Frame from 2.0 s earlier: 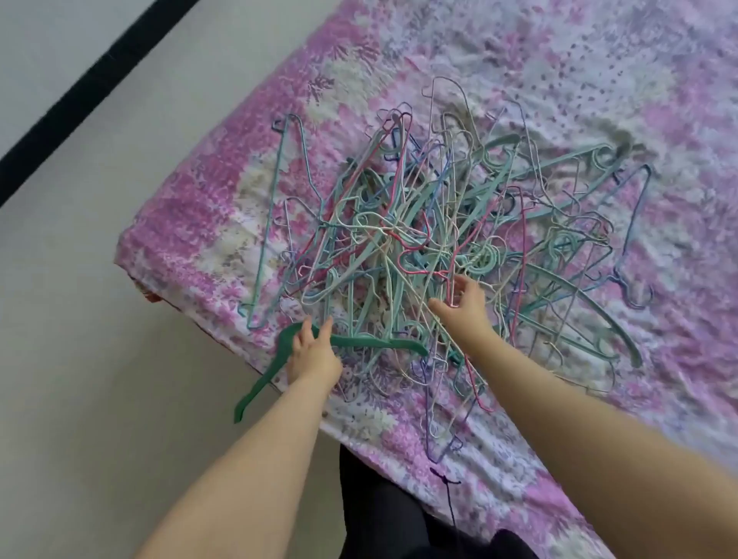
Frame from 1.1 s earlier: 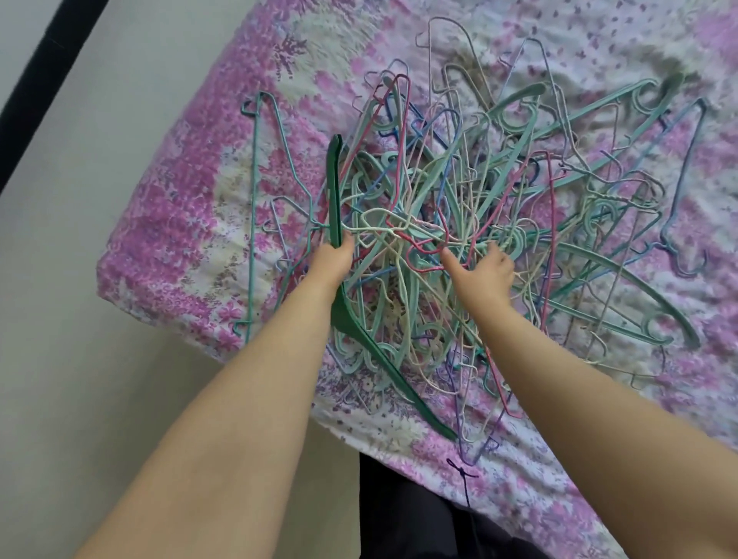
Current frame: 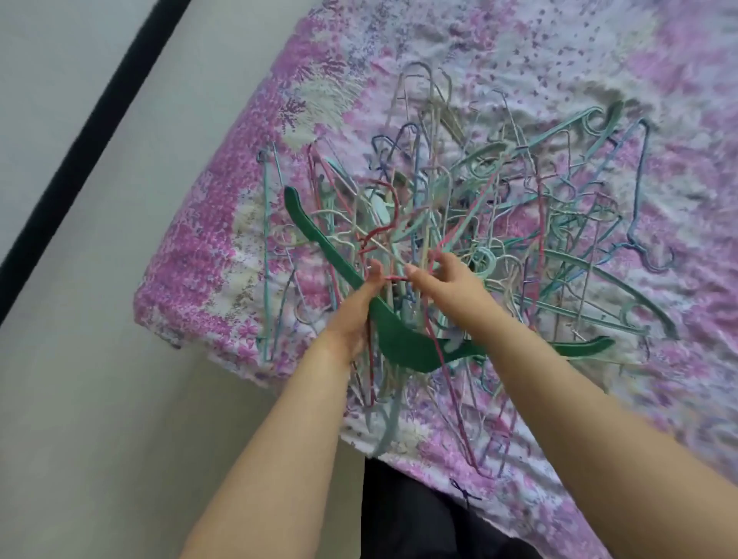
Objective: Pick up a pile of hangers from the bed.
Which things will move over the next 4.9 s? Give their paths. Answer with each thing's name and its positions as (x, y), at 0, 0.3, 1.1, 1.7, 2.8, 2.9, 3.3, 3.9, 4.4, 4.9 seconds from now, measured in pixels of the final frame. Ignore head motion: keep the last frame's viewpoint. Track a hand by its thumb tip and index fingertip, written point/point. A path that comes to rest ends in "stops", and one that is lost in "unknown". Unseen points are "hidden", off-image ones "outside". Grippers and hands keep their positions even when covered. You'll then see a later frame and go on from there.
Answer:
bunch of assorted hangers: (398, 265) (407, 320) hidden outside hidden hidden hidden outside outside outside
wide dark green hanger: (406, 346) (436, 405) outside outside outside outside outside outside outside outside
pink wire hanger: (484, 311) (520, 352) hidden outside outside outside outside outside outside outside
white wire hanger: (404, 213) (380, 249) hidden hidden hidden hidden outside (263, 546) (229, 520) (224, 530)
tangled pile of mostly teal hangers: (559, 242) (559, 242) (559, 242) (559, 242) (559, 242) (559, 242) (559, 242) (538, 255) (519, 250) (534, 254)
left hand: (383, 262)/(407, 282) (392, 310)/(420, 313) unknown
right hand: (403, 266)/(417, 269) (411, 291)/(426, 260) unknown

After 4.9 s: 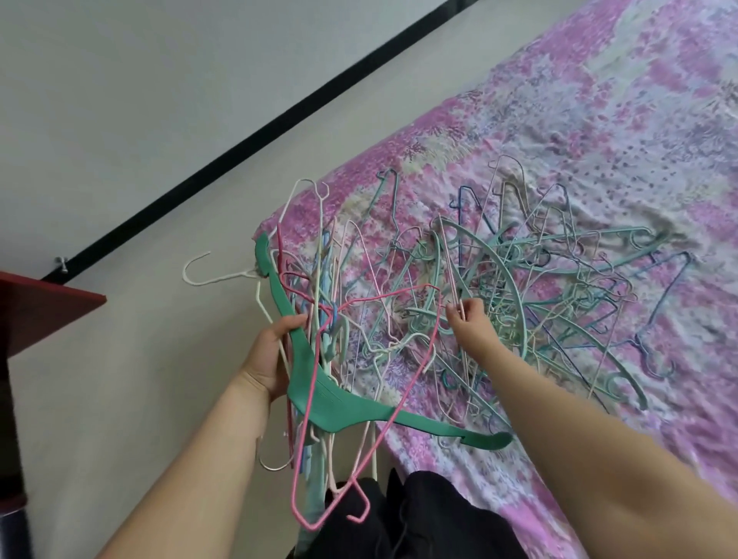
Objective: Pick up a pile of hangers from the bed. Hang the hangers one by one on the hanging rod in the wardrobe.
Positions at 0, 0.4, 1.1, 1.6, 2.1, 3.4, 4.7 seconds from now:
bunch of assorted hangers: (323, 346) (323, 355) (325, 365) (303, 380) (224, 424) outside outside
wide dark green hanger: (323, 403) (324, 413) (325, 426) (305, 444) (261, 473) outside outside
pink wire hanger: (369, 386) (369, 397) (377, 413) (354, 426) (291, 467) outside hidden
white wire hanger: (294, 288) (297, 301) (290, 284) (270, 299) (163, 342) outside hidden
tangled pile of mostly teal hangers: (530, 294) (532, 304) (569, 342) (555, 343) (514, 434) hidden hidden
left hand: (314, 318)/(328, 327) (317, 330)/(331, 337) (314, 320)/(326, 354) (291, 339)/(306, 362) (217, 379)/(232, 399) outside unknown
right hand: (446, 303)/(456, 310) (482, 298)/(482, 287) (555, 344)/(534, 349) (569, 317)/(597, 313) (230, 449)/(308, 370) outside unknown

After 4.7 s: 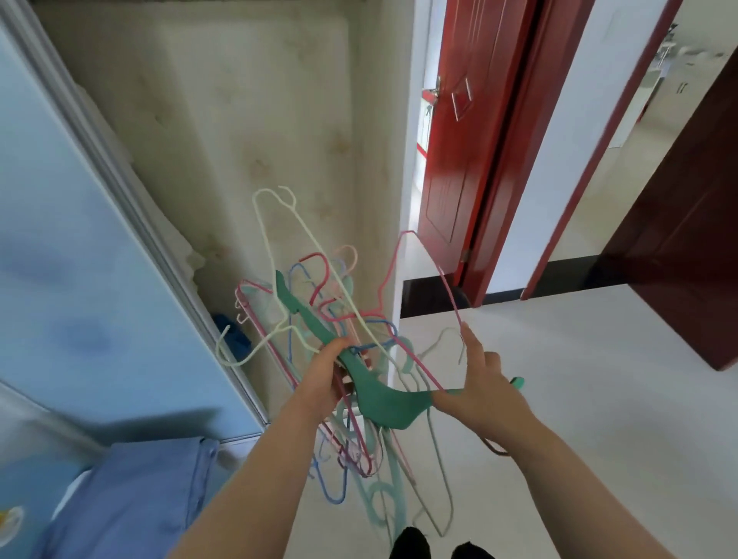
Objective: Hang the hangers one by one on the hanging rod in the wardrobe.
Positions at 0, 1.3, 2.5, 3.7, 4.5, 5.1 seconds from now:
bunch of assorted hangers: (352, 386) (282, 351) (242, 300) (243, 292) (241, 299) (231, 274)
wide dark green hanger: (386, 403) (320, 363) (267, 317) (263, 326) (260, 333) (241, 311)
pink wire hanger: (427, 323) (335, 295) (267, 263) (266, 265) (269, 254) (325, 221)
white wire hanger: (317, 311) (254, 260) (197, 244) (247, 221) (248, 231) (228, 208)
white wire hanger: (424, 444) (352, 405) (293, 355) (273, 347) (268, 361) (254, 337)
left hand: (353, 341)/(357, 346) (285, 295)/(286, 308) (250, 259)/(252, 270) (265, 259)/(271, 269) (263, 275)/(266, 278) (247, 253)/(248, 256)
right hand: (423, 393)/(461, 323) (314, 336)/(361, 302) (225, 231)/(271, 260) (270, 232)/(267, 248) (249, 230)/(254, 231) (338, 205)/(340, 195)

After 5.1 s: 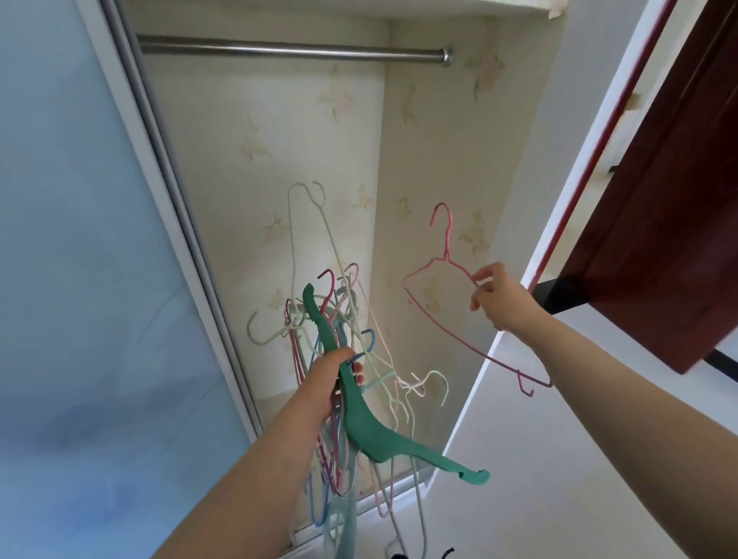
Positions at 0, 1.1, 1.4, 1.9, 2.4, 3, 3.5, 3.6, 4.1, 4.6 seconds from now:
bunch of assorted hangers: (340, 386) (337, 276) (331, 280) (335, 310) (342, 315) (355, 318) (342, 312) (341, 310) (335, 307) (335, 298)
wide dark green hanger: (369, 436) (370, 298) (360, 304) (376, 316) (389, 319) (396, 333) (371, 295) (381, 262) (402, 311) (422, 156)
pink wire hanger: (467, 311) (449, 144) (447, 142) (469, 138) stops
white wire hanger: (323, 300) (328, 194) (318, 192) (328, 205) (331, 210) (333, 219) (307, 240) (305, 247) (286, 229) (292, 227)
white wire hanger: (401, 473) (405, 338) (394, 346) (412, 373) (424, 382) (431, 386) (415, 351) (411, 344) (395, 326) (381, 316)
left hand: (356, 355)/(358, 359) (351, 236)/(356, 243) (343, 241)/(347, 247) (358, 247)/(360, 257) (360, 229)/(364, 265) (365, 243)/(372, 267) (306, 230)/(346, 260) (297, 235)/(342, 258) (311, 243)/(330, 253) (297, 225)/(327, 250)
right hand: (482, 291)/(474, 277) (470, 123)/(469, 113) (464, 140)/(470, 115) (346, 263)/(367, 215) (363, 293)/(401, 246) (382, 307)/(398, 274) (424, 323)/(437, 335) (435, 314)/(446, 327) (457, 313)/(466, 329) (447, 219)/(446, 225)

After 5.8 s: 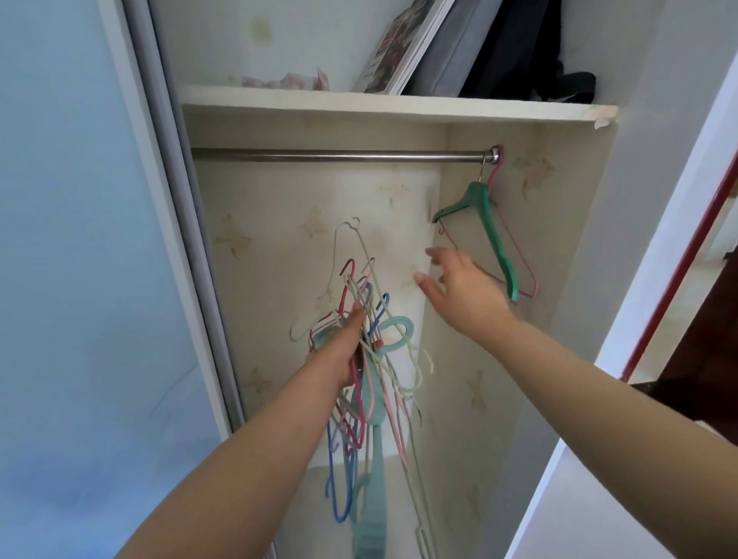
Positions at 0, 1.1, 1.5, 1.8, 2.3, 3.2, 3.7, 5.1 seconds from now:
bunch of assorted hangers: (363, 386) (377, 403) (381, 413) (369, 407) (372, 375) (353, 384) (352, 390) (375, 424)
white wire hanger: (357, 305) (360, 326) (373, 325) (434, 282) (457, 224) (473, 238) stops
white wire hanger: (409, 444) (439, 490) (452, 490) (415, 477) (422, 438) (412, 434) (399, 437) (436, 458)
left hand: (363, 301)/(381, 330) (405, 325)/(400, 349) (402, 340)/(394, 354) (400, 342)/(382, 366) (386, 306)/(384, 339) (350, 311)/(365, 332) (361, 327)/(367, 349) (400, 373)/(401, 380)
right hand: (417, 276)/(433, 249) (393, 387)/(403, 321) (371, 368)/(394, 316) (452, 295)/(455, 298) (477, 233)/(479, 237) (419, 344)/(428, 336) (411, 347)/(414, 335) (374, 324)/(388, 292)

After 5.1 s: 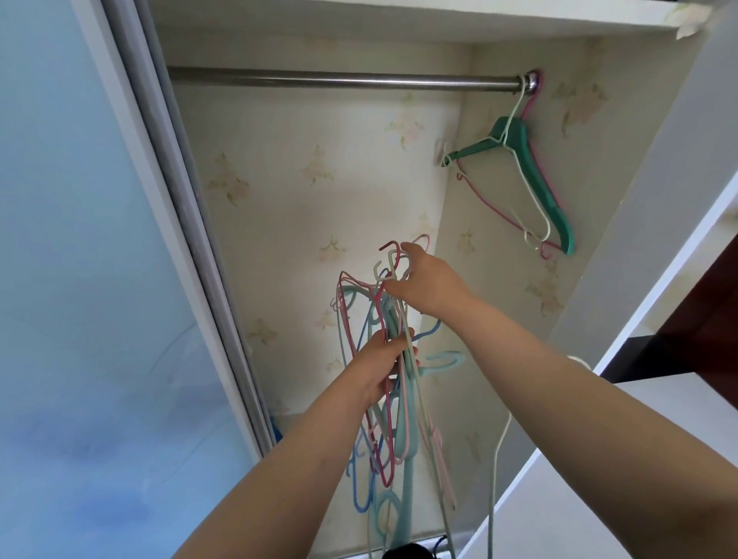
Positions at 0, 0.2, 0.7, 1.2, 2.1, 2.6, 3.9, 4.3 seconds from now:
bunch of assorted hangers: (386, 380) (384, 379) (385, 366) (364, 373) (342, 404) (347, 385) (346, 348) (384, 335)
white wire hanger: (450, 415) (457, 413) (455, 395) (549, 413) (435, 303) (414, 332) (499, 170) (514, 186)
left hand: (413, 330)/(413, 337) (409, 325)/(411, 332) (411, 317)/(408, 320) (387, 341)/(384, 337) (352, 371)/(353, 373) (348, 337)/(354, 344) (350, 295)/(357, 304) (393, 288)/(398, 287)
right hand: (387, 278)/(402, 243) (377, 288)/(401, 262) (384, 257)/(399, 254) (400, 278)/(418, 278) (408, 211)/(410, 208) (430, 234)/(443, 257) (526, 207)/(511, 191) (464, 280)/(472, 267)

